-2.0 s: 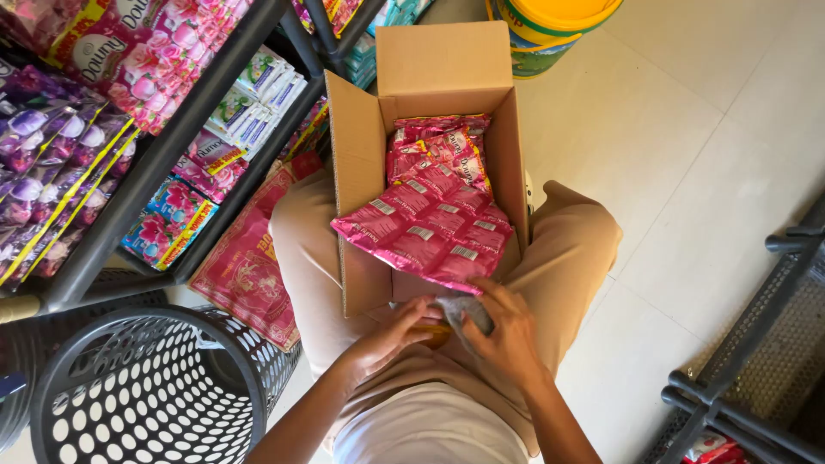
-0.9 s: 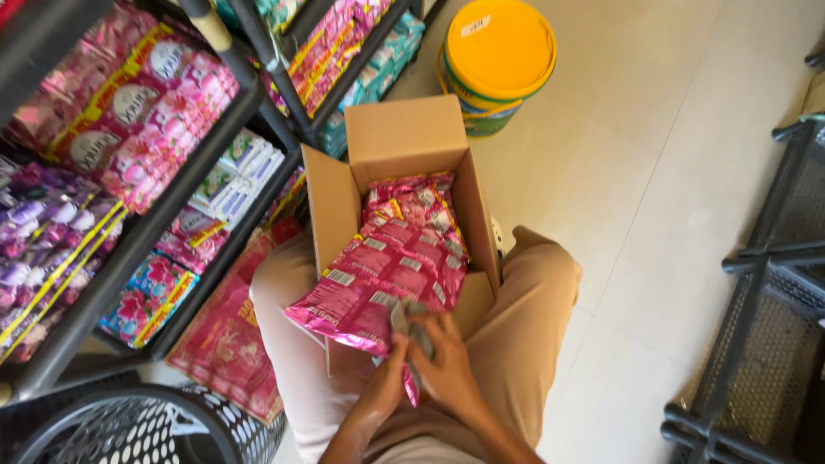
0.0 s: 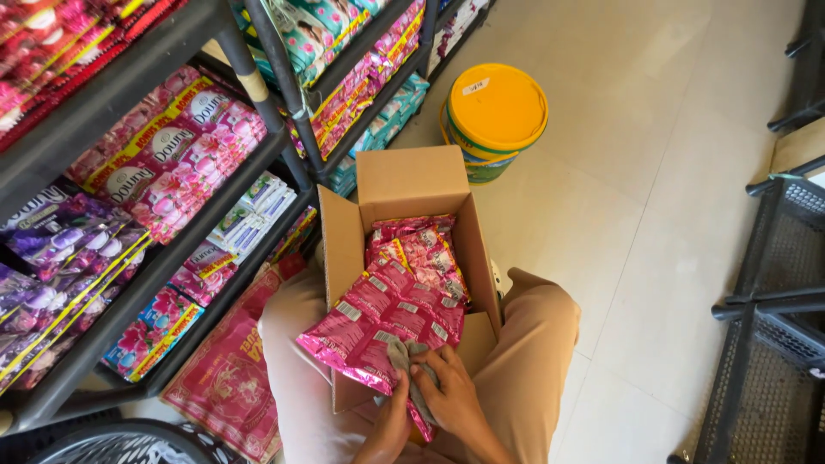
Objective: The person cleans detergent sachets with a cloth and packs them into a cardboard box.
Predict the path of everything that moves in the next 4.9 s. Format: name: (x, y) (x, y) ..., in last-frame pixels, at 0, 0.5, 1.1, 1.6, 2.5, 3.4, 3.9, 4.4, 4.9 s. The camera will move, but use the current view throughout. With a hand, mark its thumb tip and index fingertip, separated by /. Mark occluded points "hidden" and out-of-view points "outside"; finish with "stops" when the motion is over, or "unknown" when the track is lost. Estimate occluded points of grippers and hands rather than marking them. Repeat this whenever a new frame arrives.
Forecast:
pink detergent sachet strip: (384, 329) (382, 318) (383, 320) (386, 324) (382, 326) (381, 328) (380, 334) (387, 314) (386, 310)
grey cloth: (406, 358) (402, 366) (411, 340) (423, 336) (417, 338) (408, 341) (410, 342) (396, 385) (402, 365)
left hand: (396, 375)/(418, 366) (388, 366)/(411, 363) (417, 391)/(413, 368) (428, 399)/(418, 369) (421, 395)/(414, 365) (416, 401)/(409, 369) (392, 374)/(402, 361) (368, 355)/(382, 345) (387, 355)/(411, 348)
right hand: (416, 370)/(414, 364) (405, 380)/(409, 370) (418, 344)/(418, 341) (431, 337)/(432, 333) (423, 339)/(425, 334) (414, 342)/(416, 336) (414, 340)/(418, 333) (386, 378)/(391, 371) (398, 363)/(398, 348)

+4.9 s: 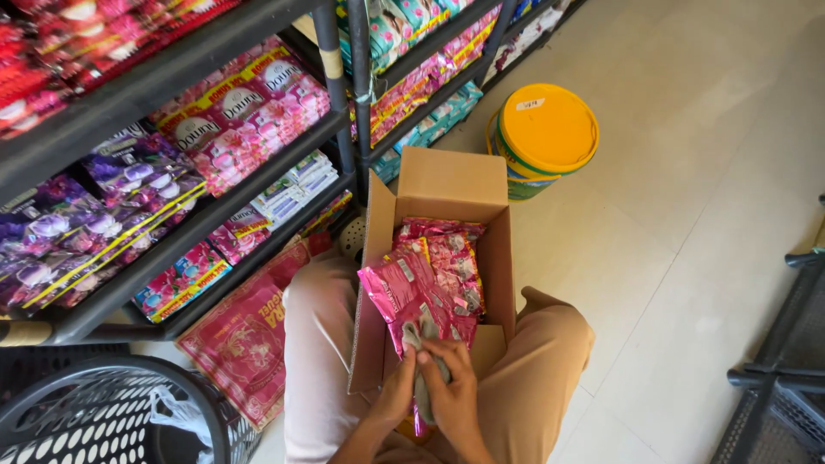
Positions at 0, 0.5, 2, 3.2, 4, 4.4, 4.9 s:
pink detergent sachet strip: (410, 307) (413, 319) (411, 320) (418, 340) (397, 333) (414, 315) (411, 319)
grey cloth: (425, 361) (430, 345) (418, 353) (451, 379) (455, 325) (400, 316) (402, 323)
left hand: (405, 350)/(427, 348) (418, 358)/(433, 356) (394, 334)/(406, 326) (406, 372)/(413, 367) (357, 328)/(377, 324) (368, 330)/(392, 325) (361, 333)/(385, 327)
right hand: (422, 358)/(424, 344) (428, 341)/(429, 334) (414, 349)/(416, 342) (436, 369)/(449, 367) (460, 314)/(451, 311) (396, 327)/(400, 316) (397, 326)/(402, 322)

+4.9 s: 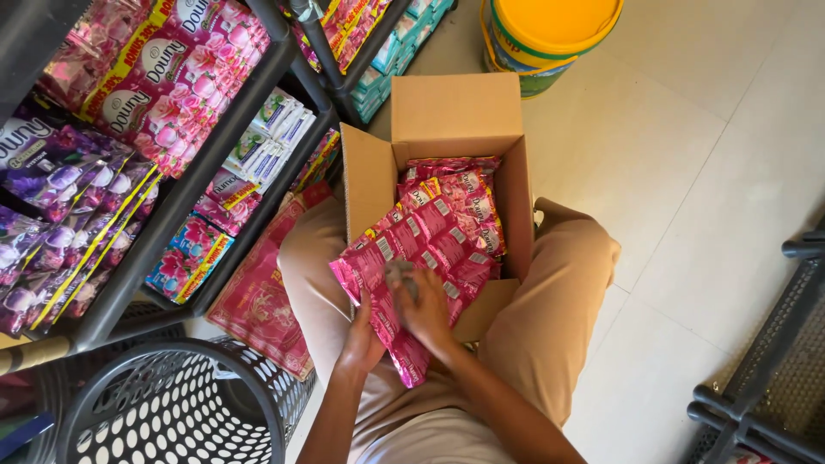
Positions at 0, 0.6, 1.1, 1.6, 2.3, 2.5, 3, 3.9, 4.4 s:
pink detergent sachet strip: (412, 268) (414, 267) (426, 270) (426, 281) (428, 288) (438, 285) (436, 281) (425, 290) (423, 296)
grey cloth: (401, 278) (398, 279) (396, 316) (394, 331) (424, 263) (418, 268) (418, 264) (392, 267) (402, 257)
left hand: (361, 292)/(387, 279) (366, 289)/(387, 277) (386, 279)/(387, 273) (372, 280)/(372, 259) (386, 280)/(418, 267) (392, 283)/(425, 272) (387, 286)/(416, 273) (358, 291)/(392, 279) (360, 298)/(395, 284)
right hand: (396, 283)/(401, 276) (389, 277)/(396, 273) (387, 304)/(388, 296) (377, 326)/(383, 313) (417, 271)/(423, 269) (411, 273)/(419, 271) (412, 266)/(419, 265) (384, 265)/(397, 258) (394, 255)/(399, 249)

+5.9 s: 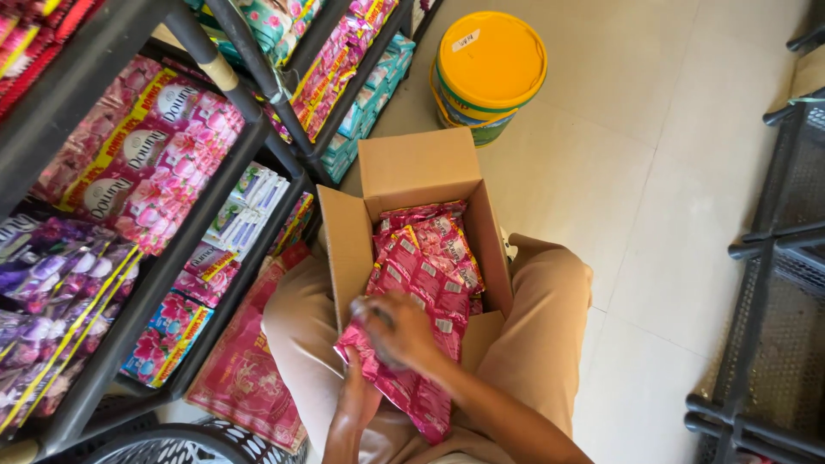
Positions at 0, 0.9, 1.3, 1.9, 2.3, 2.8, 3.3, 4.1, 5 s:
pink detergent sachet strip: (410, 329) (406, 329) (403, 321) (408, 316) (410, 324) (406, 333) (401, 316) (411, 314) (427, 302)
grey cloth: (371, 317) (406, 334) (390, 361) (410, 353) (430, 350) (454, 324) (509, 397) (505, 394) (512, 356)
left hand: (347, 347)/(378, 328) (348, 346)/(378, 328) (369, 342)/(378, 329) (365, 324)/(401, 319) (376, 328)/(417, 316) (352, 332)/(393, 316) (335, 307)/(368, 287) (348, 302)/(384, 285) (348, 303)/(368, 283)
right hand: (365, 316)/(367, 305) (393, 308)/(396, 302) (382, 333)/(380, 327) (401, 343)/(405, 333) (424, 340)/(428, 328) (442, 301)/(446, 297) (508, 357)/(490, 350) (510, 354)/(485, 357) (525, 319)/(508, 308)

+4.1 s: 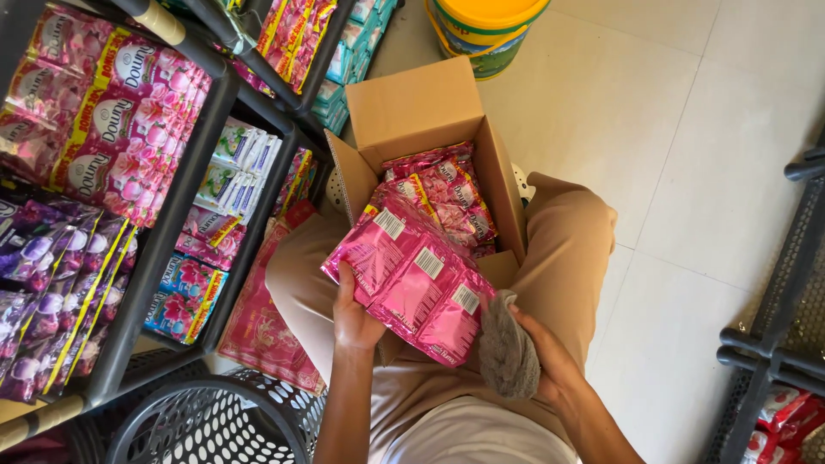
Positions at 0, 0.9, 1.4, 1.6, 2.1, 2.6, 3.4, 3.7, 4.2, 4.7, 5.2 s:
pink detergent sachet strip: (407, 273) (422, 260) (420, 251) (425, 251) (433, 247) (437, 236) (419, 257) (412, 259) (404, 255) (398, 261) (394, 262)
grey cloth: (507, 348) (512, 310) (501, 308) (498, 309) (511, 307) (507, 295) (424, 346) (452, 374) (408, 285) (418, 284) (416, 263)
open cardboard box: (425, 187) (425, 187) (425, 187) (425, 187) (425, 209) (427, 199) (417, 203) stops
left hand: (341, 265)/(378, 245) (343, 266)/(365, 244) (359, 259)/(354, 243) (381, 258)/(360, 230) (356, 234)/(340, 230) (355, 232)/(316, 189) (415, 254)/(437, 254) (410, 264)/(434, 259) (398, 276)/(423, 268) (394, 287)/(420, 269) (398, 292)/(429, 277)
right hand: (511, 308)/(487, 312) (524, 271)/(507, 261) (508, 276)/(498, 268) (501, 280)/(494, 272) (516, 277)/(507, 269) (512, 267)/(503, 261) (422, 349)/(421, 317) (452, 373)/(436, 330) (409, 298)/(410, 277) (416, 297)/(417, 281) (412, 273)/(416, 262)

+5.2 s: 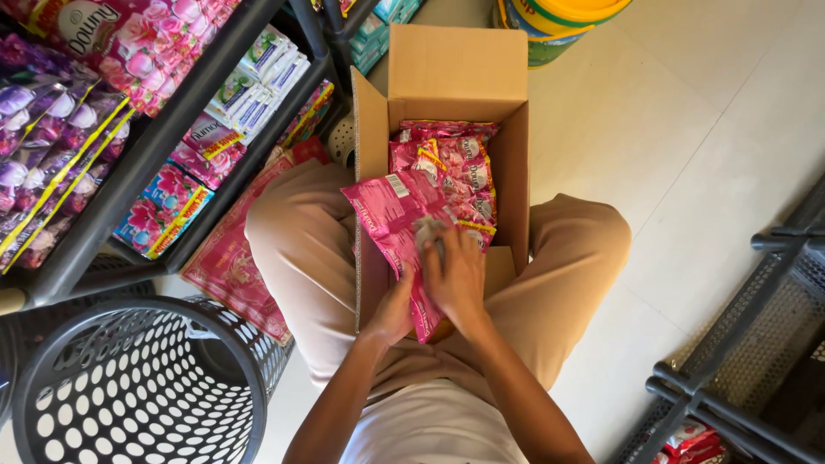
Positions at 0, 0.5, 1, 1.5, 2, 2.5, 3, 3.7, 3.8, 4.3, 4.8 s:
pink detergent sachet strip: (402, 232) (419, 254) (409, 253) (411, 249) (398, 246) (398, 243) (401, 236) (389, 245) (389, 232) (384, 230) (383, 249)
grey cloth: (432, 240) (454, 206) (459, 228) (509, 228) (432, 256) (425, 236) (428, 253) (435, 270) (408, 269) (399, 248) (419, 262)
left hand: (401, 264)/(433, 256) (398, 255)/(430, 251) (397, 252)/(433, 254) (394, 256)/(425, 254) (395, 257)/(428, 253) (398, 259)/(433, 252) (390, 255)/(429, 250) (373, 253)/(411, 247) (374, 253)/(413, 250) (365, 259)/(397, 249) (367, 259)/(400, 250)
right hand: (425, 249)/(431, 239) (484, 230)/(483, 215) (529, 209)/(496, 194) (556, 249)/(536, 202) (445, 251)/(471, 206) (417, 243)/(427, 234) (420, 273)/(427, 255) (429, 271)/(439, 262) (401, 285)/(410, 271) (387, 279)/(397, 260) (410, 266)/(424, 242)

